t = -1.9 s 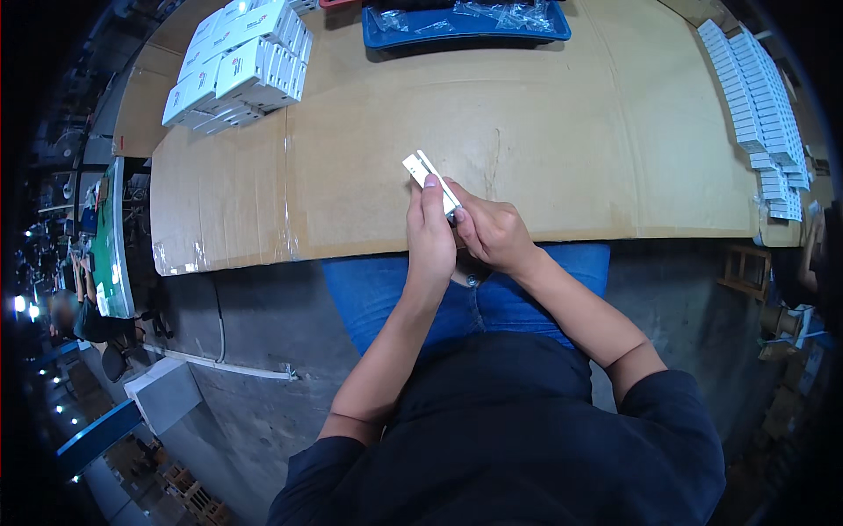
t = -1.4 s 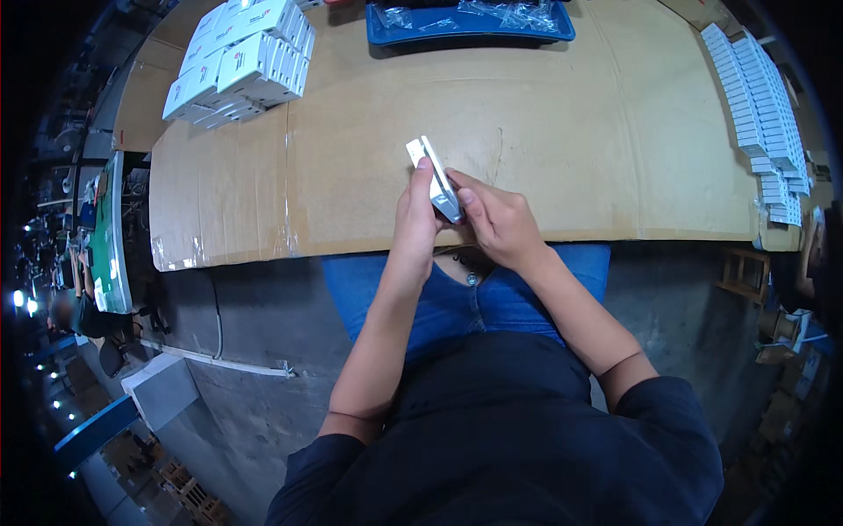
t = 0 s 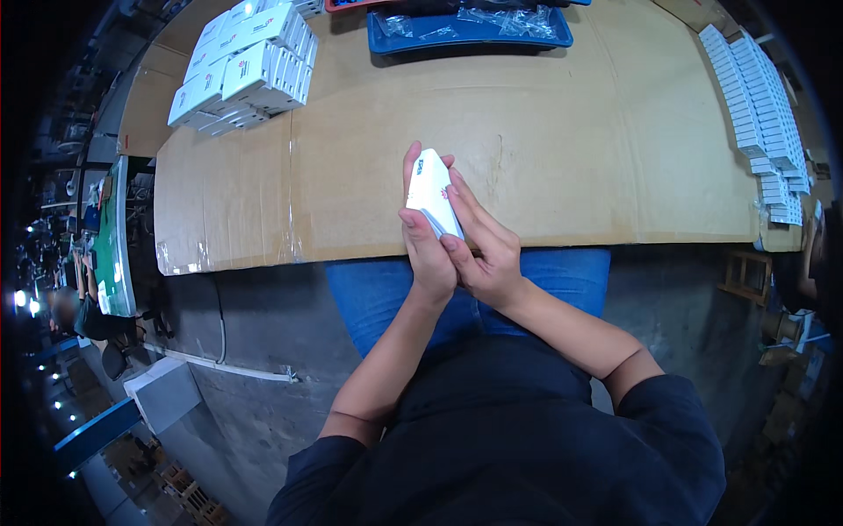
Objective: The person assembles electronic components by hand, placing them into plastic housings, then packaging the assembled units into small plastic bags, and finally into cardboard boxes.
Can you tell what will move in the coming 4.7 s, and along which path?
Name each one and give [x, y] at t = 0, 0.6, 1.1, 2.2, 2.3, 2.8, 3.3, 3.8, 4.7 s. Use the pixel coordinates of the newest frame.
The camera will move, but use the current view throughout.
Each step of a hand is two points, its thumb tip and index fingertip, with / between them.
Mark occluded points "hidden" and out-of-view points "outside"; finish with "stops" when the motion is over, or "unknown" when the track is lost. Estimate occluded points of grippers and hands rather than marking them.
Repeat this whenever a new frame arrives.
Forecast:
white plastic housing shell: [432, 192] [434, 200] [436, 192] [433, 199] [434, 198] [433, 212] [431, 205] [451, 206] [434, 177]
flat white housing cover plate: hidden hidden hidden [418, 204] [420, 202] [431, 201] [442, 199] [459, 205] [447, 176]
left hand: [395, 215]/[414, 146] [401, 217]/[420, 157] [406, 199]/[429, 152] [442, 226]/[397, 154] [447, 225]/[407, 155] [424, 238]/[421, 169] [431, 236]/[412, 164] [415, 177]/[467, 172] [437, 181]/[443, 164]
right hand: [440, 235]/[448, 187] [446, 237]/[451, 195] [441, 233]/[451, 183] [448, 197]/[429, 183] [442, 202]/[430, 180] [438, 217]/[436, 177] [448, 200]/[434, 175] [451, 243]/[448, 171] [477, 204]/[461, 163]

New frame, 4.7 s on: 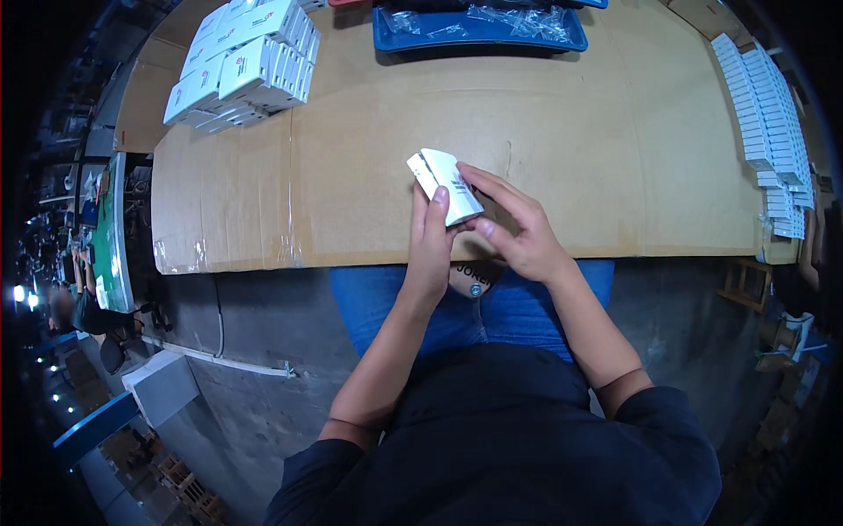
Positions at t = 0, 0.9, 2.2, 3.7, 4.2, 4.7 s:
white plastic housing shell: [439, 185] [438, 190] [430, 188] [432, 218] [430, 207] [465, 238]
flat white housing cover plate: [452, 185] [451, 187] hidden [444, 208] [459, 224] [473, 238]
left hand: [442, 190]/[447, 170] [441, 194]/[453, 178] [407, 195]/[419, 155] [429, 246]/[414, 174] [401, 219]/[426, 172] [423, 198]/[478, 195]
right hand: [483, 216]/[467, 172] [468, 216]/[461, 184] [441, 228]/[446, 185] [442, 227]/[438, 187] [452, 232]/[449, 178] [457, 273]/[451, 210]

